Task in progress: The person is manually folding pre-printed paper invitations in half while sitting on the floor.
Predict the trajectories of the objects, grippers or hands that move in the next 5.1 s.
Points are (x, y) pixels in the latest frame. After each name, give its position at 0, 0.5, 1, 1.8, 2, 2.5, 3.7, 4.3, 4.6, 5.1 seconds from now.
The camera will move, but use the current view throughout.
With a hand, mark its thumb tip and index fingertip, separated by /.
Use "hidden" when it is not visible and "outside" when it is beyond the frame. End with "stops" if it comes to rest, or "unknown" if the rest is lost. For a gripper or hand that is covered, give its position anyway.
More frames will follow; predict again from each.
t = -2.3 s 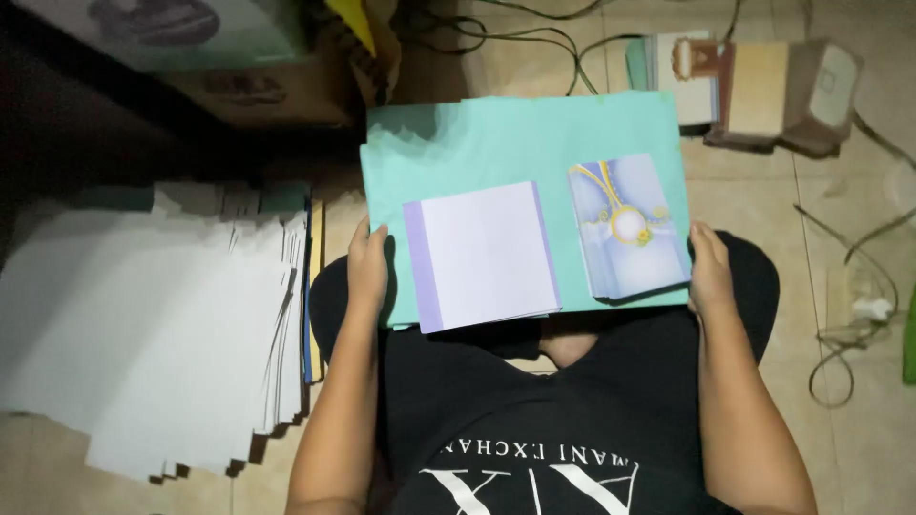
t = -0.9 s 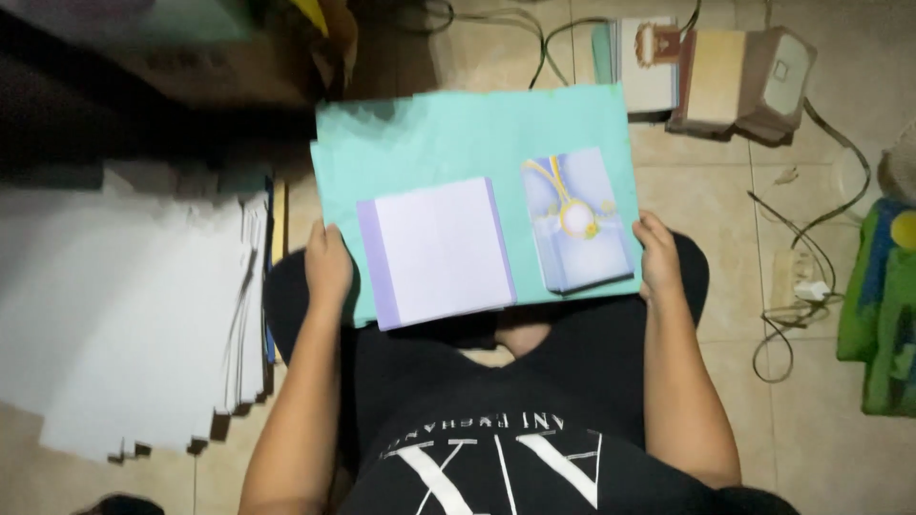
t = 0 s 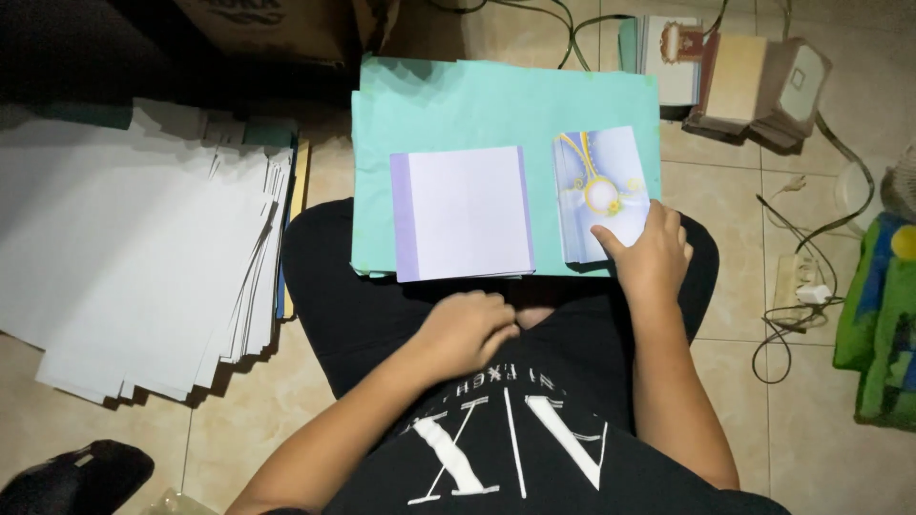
lavender invitation card with gold ornament: (604, 193) (533, 200) (462, 216) stops
left hand: (512, 334)/(512, 329) (446, 216)/(465, 229) (413, 239)/(382, 196) (440, 208)/(420, 173) (451, 196)/(422, 162) (456, 204)/(436, 167) (480, 188)/(479, 154) (487, 223)/(486, 184) (488, 199)/(481, 160) (462, 223)/(457, 185)
right hand: (596, 229)/(652, 205) (490, 252)/(490, 232) (487, 295)/(511, 217) (486, 288)/(503, 211) (479, 285)/(504, 211) (476, 226)/(470, 192) (495, 211)/(494, 175) (493, 214)/(492, 174) (494, 214)/(493, 175) (484, 221)/(493, 181)

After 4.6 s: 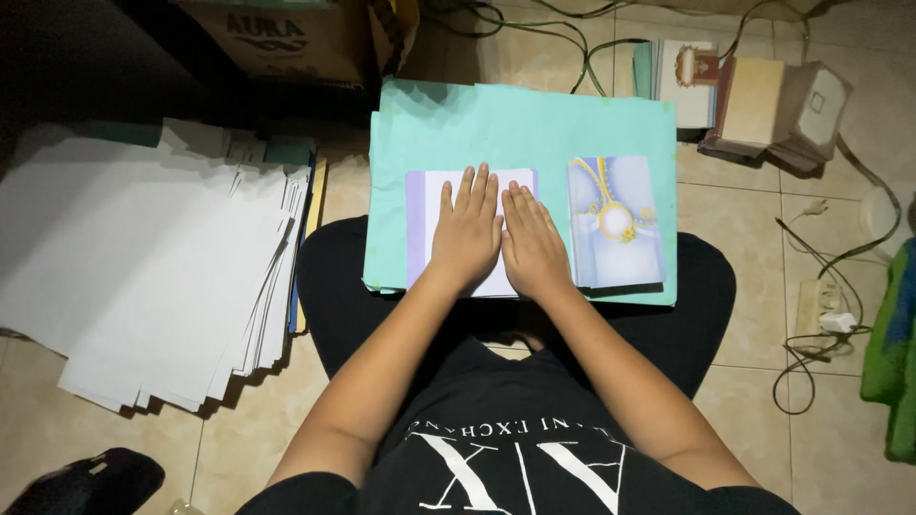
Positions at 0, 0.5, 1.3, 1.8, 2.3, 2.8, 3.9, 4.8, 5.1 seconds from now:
left hand: (499, 217)/(493, 179) (473, 241)/(469, 203) (480, 240)/(467, 199) (493, 220)/(482, 181) (490, 215)/(486, 176) (465, 240)/(459, 202) (464, 235)/(455, 197) (544, 259)/(552, 223) (605, 255)/(572, 216)
right hand: (505, 232)/(505, 194) (496, 238)/(505, 199) (498, 229)/(502, 191) (508, 228)/(503, 192) (508, 228)/(500, 193) (472, 246)/(468, 204) (481, 247)/(483, 205) (619, 229)/(632, 202) (612, 237)/(657, 213)

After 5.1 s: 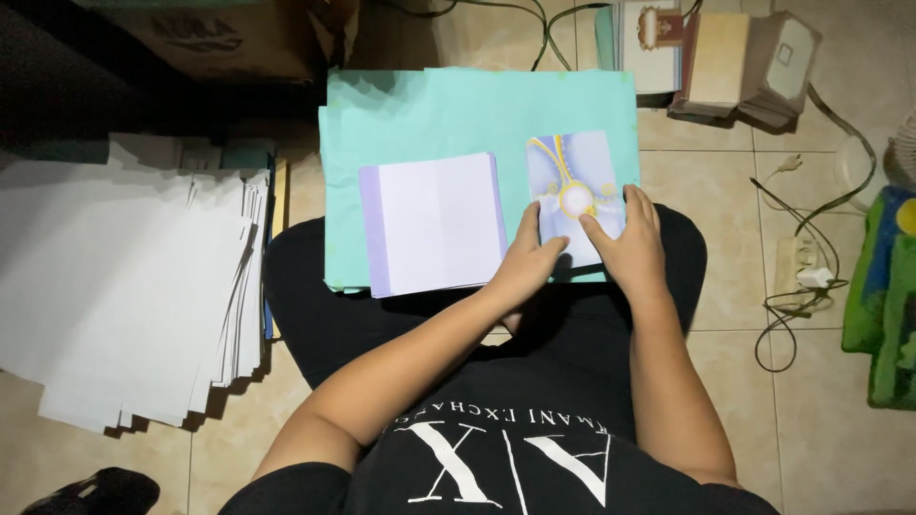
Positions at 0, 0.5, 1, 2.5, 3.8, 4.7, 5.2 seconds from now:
lavender invitation card with gold ornament: (575, 197) (585, 196) (511, 213) (770, 161) (590, 192) stops
lavender invitation card with gold ornament: hidden hidden hidden (562, 209) (562, 209) (543, 219) (439, 212)
left hand: (571, 239)/(538, 200) (492, 239)/(508, 221) (465, 225)/(484, 237) (568, 251)/(586, 239) (552, 249)/(560, 234) (538, 249)/(543, 236) (450, 226)/(470, 258)
right hand: (581, 218)/(627, 189) (588, 221)/(631, 192) (483, 263)/(472, 236) (831, 216)/(830, 212) (590, 232)/(644, 209) (574, 243)/(602, 218) (471, 265)/(473, 242)

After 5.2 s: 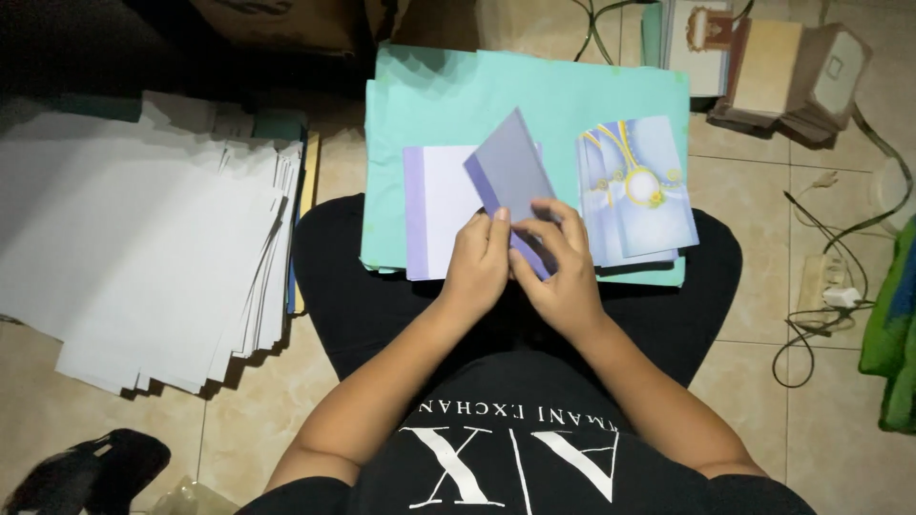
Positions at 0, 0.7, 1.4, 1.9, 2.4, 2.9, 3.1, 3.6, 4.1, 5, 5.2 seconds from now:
lavender invitation card with gold ornament: (512, 189) (509, 235) (482, 213) (475, 207) stops
left hand: (496, 208)/(511, 243) (500, 222)/(508, 225) (442, 205)/(412, 169) (444, 202)/(421, 172) (443, 203)/(426, 180) (445, 205)/(425, 182) (454, 207)/(427, 178) (463, 206)/(427, 173) (463, 210)/(429, 172) (505, 230)/(498, 189) (505, 200)/(495, 159)
right hand: (513, 250)/(518, 227) (508, 257)/(532, 192) (502, 248)/(546, 186) (480, 288)/(503, 210) (484, 285)/(517, 204) (482, 285)/(511, 210) (463, 280)/(488, 216) (492, 241)/(478, 204) (506, 199)/(506, 163) (515, 197)/(508, 168) (514, 199)/(509, 168)

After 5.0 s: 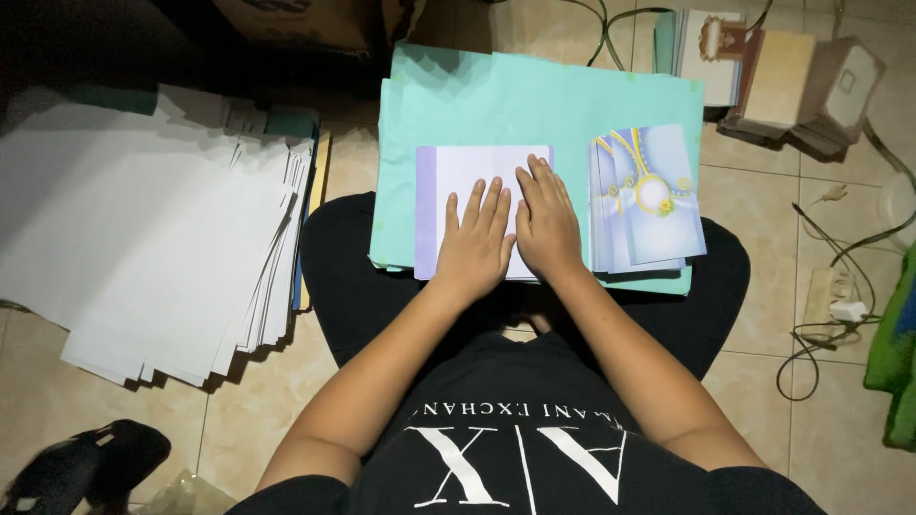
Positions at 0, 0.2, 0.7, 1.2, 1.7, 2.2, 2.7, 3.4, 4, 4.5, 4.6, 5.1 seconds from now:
left hand: (513, 234)/(507, 193) (514, 204)/(505, 163) (511, 228)/(501, 187) (514, 206)/(504, 166) (505, 207)/(500, 169) unknown
right hand: (524, 202)/(518, 172) (523, 203)/(519, 173) (525, 203)/(519, 172) (524, 203)/(519, 173) (520, 205)/(517, 173) (519, 206)/(518, 174) (519, 205)/(517, 173) (518, 206)/(517, 175) (520, 205)/(517, 175) (512, 210)/(513, 175) (503, 221)/(498, 181) (494, 217)/(485, 174)

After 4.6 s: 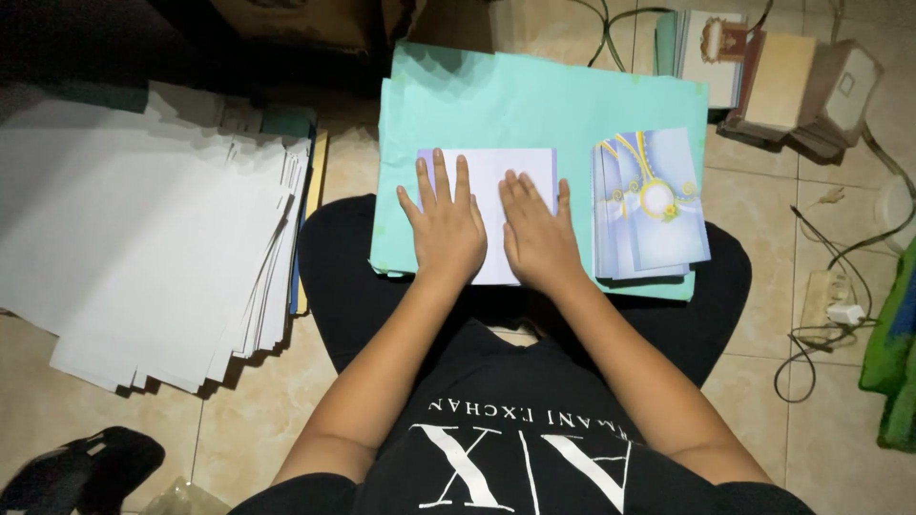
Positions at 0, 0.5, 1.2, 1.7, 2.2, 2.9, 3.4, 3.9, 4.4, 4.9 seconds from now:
left hand: (470, 198)/(461, 159) (476, 199)/(470, 160) (505, 225)/(494, 182) (506, 217)/(503, 175) (484, 211)/(477, 169) (481, 214)/(475, 171) (506, 212)/(501, 171) (508, 225)/(503, 181) (515, 184)/(508, 145) (514, 190)/(505, 151)
right hand: (504, 223)/(500, 183) (495, 220)/(487, 176) (526, 196)/(517, 158) (524, 198)/(515, 159) (497, 206)/(488, 168) (509, 214)/(515, 171) (512, 211)/(521, 170) (517, 211)/(521, 170) stops

